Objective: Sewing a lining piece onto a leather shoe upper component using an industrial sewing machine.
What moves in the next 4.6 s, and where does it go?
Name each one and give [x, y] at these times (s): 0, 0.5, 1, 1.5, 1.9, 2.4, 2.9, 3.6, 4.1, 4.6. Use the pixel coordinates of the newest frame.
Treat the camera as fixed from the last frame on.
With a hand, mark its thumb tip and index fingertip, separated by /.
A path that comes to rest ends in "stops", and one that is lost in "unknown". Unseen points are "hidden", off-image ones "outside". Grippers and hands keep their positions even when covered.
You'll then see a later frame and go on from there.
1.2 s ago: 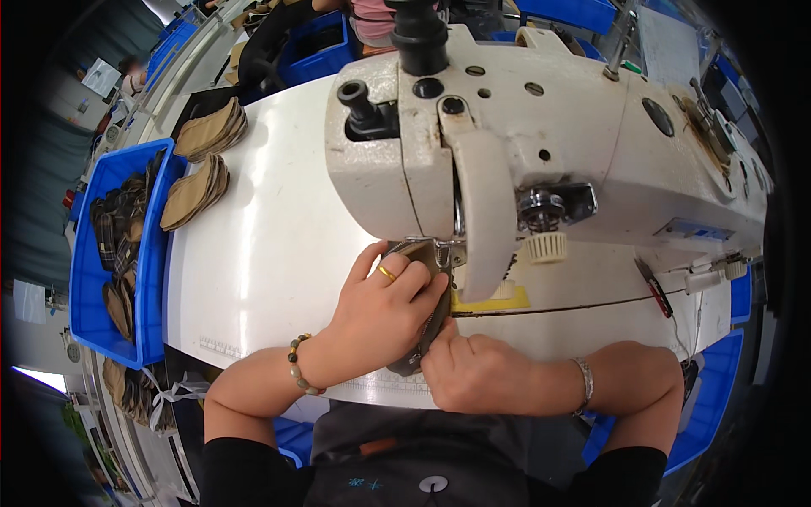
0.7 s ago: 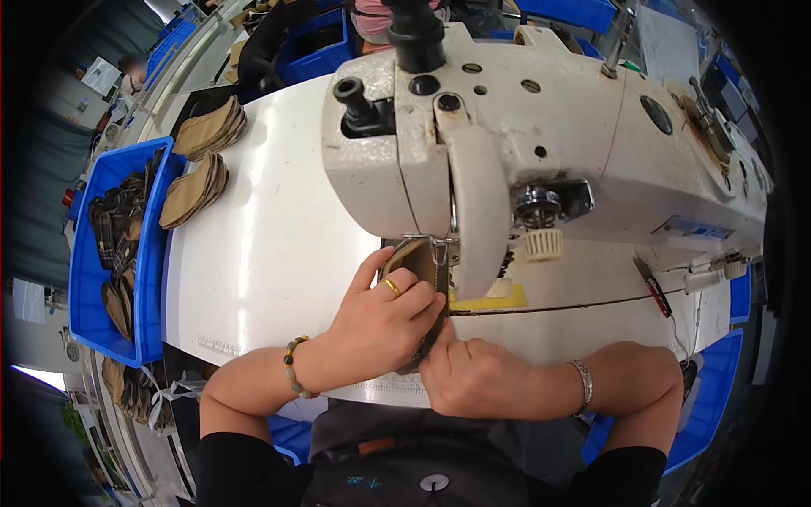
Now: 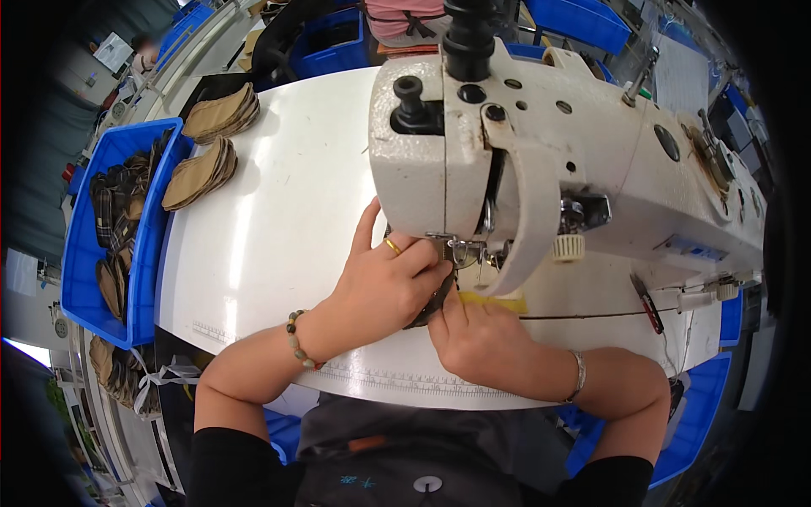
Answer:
dark plaid shoe upper with tan lining: [419, 273] [419, 262] [410, 246] [410, 242] [409, 235] [405, 225] [398, 222] [386, 224] [385, 226] [381, 216]
left hand: [425, 289]/[438, 272] [431, 290]/[442, 280] [426, 290]/[441, 267] [418, 288]/[427, 274] [434, 295]/[436, 282] [433, 271]/[436, 258] [419, 269]/[438, 255] [420, 266]/[439, 254] [420, 285]/[432, 256] [415, 275]/[428, 254]
right hand: [455, 324]/[457, 312] [457, 334]/[456, 315] [456, 315]/[453, 299] [456, 326]/[448, 303] [453, 329]/[449, 306] [454, 305]/[445, 281] [454, 310]/[440, 280] [461, 298]/[449, 277] [472, 275]/[471, 269] [459, 267]/[452, 254]

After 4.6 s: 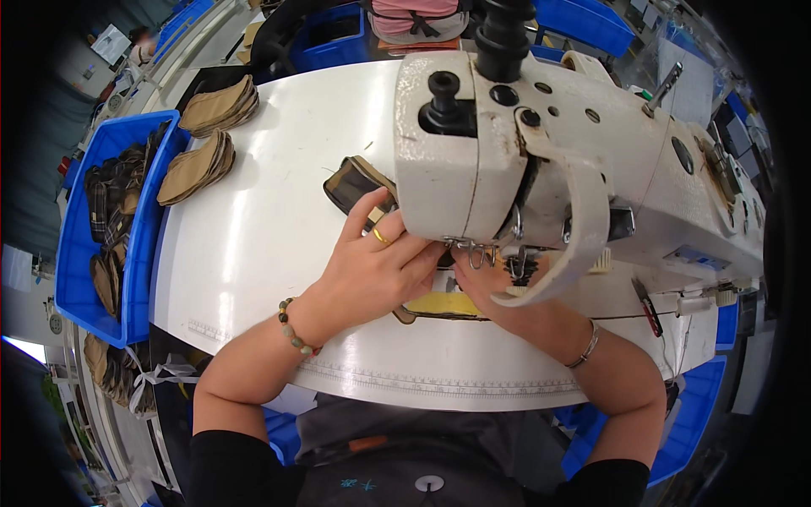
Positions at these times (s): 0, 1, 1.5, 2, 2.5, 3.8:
dark plaid shoe upper with tan lining: [384, 214] [383, 218] [378, 228] [376, 232] [374, 228] [393, 310]
left hand: [417, 275]/[432, 254] [419, 267]/[437, 248] [425, 275]/[438, 249] [416, 278]/[432, 248] [412, 267]/[421, 252] [423, 365]/[438, 359]
right hand: [462, 268]/[456, 255] [472, 272]/[463, 258] [482, 292]/[467, 268] [476, 307]/[464, 279] [477, 306]/[461, 278] [455, 340]/[451, 303]

